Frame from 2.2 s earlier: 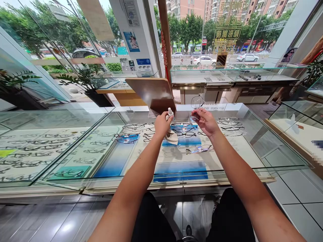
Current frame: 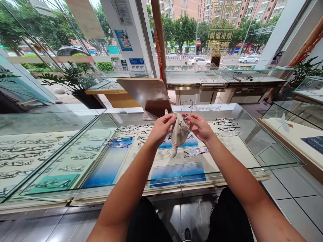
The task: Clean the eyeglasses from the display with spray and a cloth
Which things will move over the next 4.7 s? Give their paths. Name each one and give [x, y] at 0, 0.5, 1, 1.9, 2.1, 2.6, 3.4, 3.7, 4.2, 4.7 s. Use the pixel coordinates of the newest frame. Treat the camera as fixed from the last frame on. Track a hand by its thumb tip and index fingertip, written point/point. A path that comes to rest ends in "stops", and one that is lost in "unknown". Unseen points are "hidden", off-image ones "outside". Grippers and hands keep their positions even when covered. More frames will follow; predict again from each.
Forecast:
beige cleaning cloth: [178, 132] [180, 133] [175, 133] [183, 100] [187, 103] [188, 106] [185, 107] [194, 104] [182, 108] [189, 102]
round thin-rimmed eyeglasses: [188, 113] [190, 112] [190, 113] [198, 72] [200, 69] [198, 68] [195, 71] [196, 71] [194, 72] [195, 74]
left hand: [178, 117]/[180, 119] [181, 120]/[178, 119] [171, 114]/[172, 119] [180, 77]/[180, 84] [188, 81]/[190, 90] [201, 91]/[194, 95] [194, 85]/[194, 84] [194, 86]/[199, 91] [192, 83]/[192, 88] [202, 98]/[197, 93]
right hand: [187, 118]/[187, 118] [188, 115]/[189, 117] [190, 114]/[190, 115] [195, 69]/[199, 76] [195, 71]/[198, 80] [198, 72]/[199, 79] [193, 78]/[195, 83] [199, 76]/[200, 81] [191, 77]/[194, 82] [193, 76]/[195, 83]

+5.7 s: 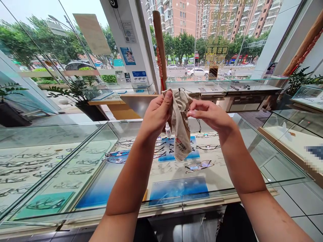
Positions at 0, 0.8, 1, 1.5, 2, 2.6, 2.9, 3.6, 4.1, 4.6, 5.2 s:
beige cleaning cloth: [181, 124] [179, 125] [179, 130] [184, 124] [184, 126] [177, 130] [175, 116] [168, 109] [164, 106] [158, 104] [152, 102]
round thin-rimmed eyeglasses: [190, 108] [185, 109] [186, 110] [188, 110] [188, 110] [183, 113] [189, 102] [193, 107] [193, 104] [179, 84] [182, 84]
left hand: [172, 90]/[179, 100] [188, 102]/[182, 103] [178, 93]/[178, 107] [192, 112]/[184, 102] [181, 102]/[181, 104] [174, 93]/[177, 103] [158, 85]/[165, 89] [191, 115]/[180, 87] [188, 113]/[174, 84] unknown
right hand: [188, 114]/[192, 116] [185, 116]/[184, 117] [185, 117]/[184, 117] [188, 112]/[187, 113] [190, 112]/[189, 113] [182, 116]/[181, 117] [193, 103]/[194, 106] [195, 106]/[198, 112] [205, 94]/[200, 100] [198, 102]/[211, 79] [199, 96]/[206, 78]

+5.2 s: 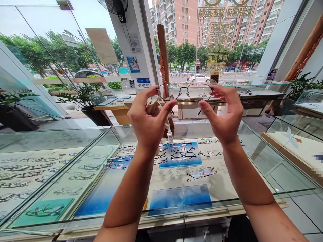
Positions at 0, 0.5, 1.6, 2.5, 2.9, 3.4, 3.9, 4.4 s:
beige cleaning cloth: [155, 109] [155, 108] [156, 109] [156, 108] [156, 109] [157, 117] [160, 117] [158, 110]
left hand: [176, 101]/[161, 88] [174, 101]/[162, 88] [176, 102]/[163, 92] [176, 102]/[166, 89] [175, 101]/[165, 88] [175, 102]/[168, 92] [178, 102]/[168, 92] [177, 104]/[163, 90]
right hand: [201, 103]/[207, 86] [204, 101]/[209, 86] [202, 102]/[205, 91] [200, 104]/[202, 94] [200, 104]/[203, 93] [202, 103]/[209, 87] [201, 104]/[207, 88] [202, 102]/[205, 90]

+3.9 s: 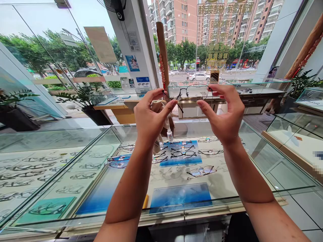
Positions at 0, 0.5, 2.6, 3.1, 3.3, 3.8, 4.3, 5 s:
beige cleaning cloth: [159, 116] [157, 109] [158, 110] [158, 110] [156, 110] [151, 109] [155, 110] [161, 111]
left hand: [178, 101]/[167, 91] [176, 102]/[162, 89] [179, 103]/[155, 80] [179, 102]/[155, 81] unknown

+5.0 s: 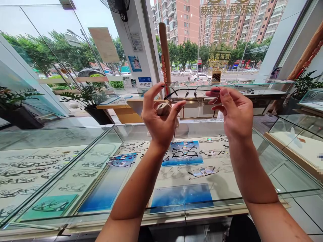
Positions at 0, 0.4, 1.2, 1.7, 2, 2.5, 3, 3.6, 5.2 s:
beige cleaning cloth: [164, 111] [165, 113] [165, 117] [181, 145] [179, 150] [170, 163] [169, 159] [169, 160] [169, 164]
round thin-rimmed eyeglasses: [192, 93] [194, 94] [190, 93] [203, 93] [207, 97] [209, 122] [209, 135] hidden [208, 148]
thin dark-framed eyeglasses: [209, 141] [209, 141] [209, 141] [209, 141] [209, 141] [209, 141] [209, 141] hidden [204, 127]
left hand: [187, 102]/[164, 86] [189, 102]/[168, 86] [186, 100]/[163, 87] [186, 97]/[185, 101] [192, 98]/[195, 107] [183, 122]/[186, 130] [178, 126]/[180, 136] [179, 126]/[182, 137] [186, 138]/[181, 141]
right hand: [221, 89]/[210, 90] [228, 86]/[209, 88] [215, 91]/[208, 97] [198, 103]/[197, 100] [198, 107]/[197, 105] [208, 124]/[210, 122] [209, 139]/[211, 137] [217, 145]/[213, 147] [208, 132]/[203, 129]

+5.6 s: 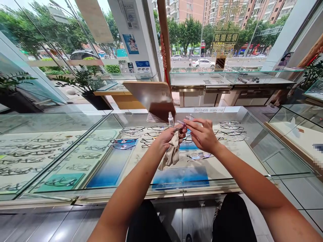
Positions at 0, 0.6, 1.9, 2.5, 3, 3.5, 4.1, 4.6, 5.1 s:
small white spray bottle: [171, 120] [171, 120] [171, 120] [170, 117] [166, 111] [188, 121] [183, 124] [182, 123] [180, 121]
beige cleaning cloth: [171, 152] [173, 149] [168, 146] [169, 150] [170, 150] [170, 153] [170, 153] [170, 156] [169, 153]
thin dark-framed eyeglasses: [188, 124] [191, 123] [216, 114] [213, 114] [214, 113] [208, 117] [195, 124] [195, 124] [202, 119]
left hand: [186, 123]/[182, 130] [190, 125]/[188, 129] [175, 122]/[174, 121] [180, 122]/[175, 118] [173, 116]/[172, 110] [188, 124]/[186, 115] [180, 116]/[182, 122] [184, 121]/[183, 125] [182, 122]/[180, 121]
right hand: [192, 134]/[181, 125] [194, 125]/[193, 128] [222, 112]/[221, 114] [216, 115]/[215, 117] [216, 114]/[215, 116] [206, 119]/[205, 120] [195, 127]/[194, 129] [196, 126]/[194, 127] [201, 119]/[199, 121]

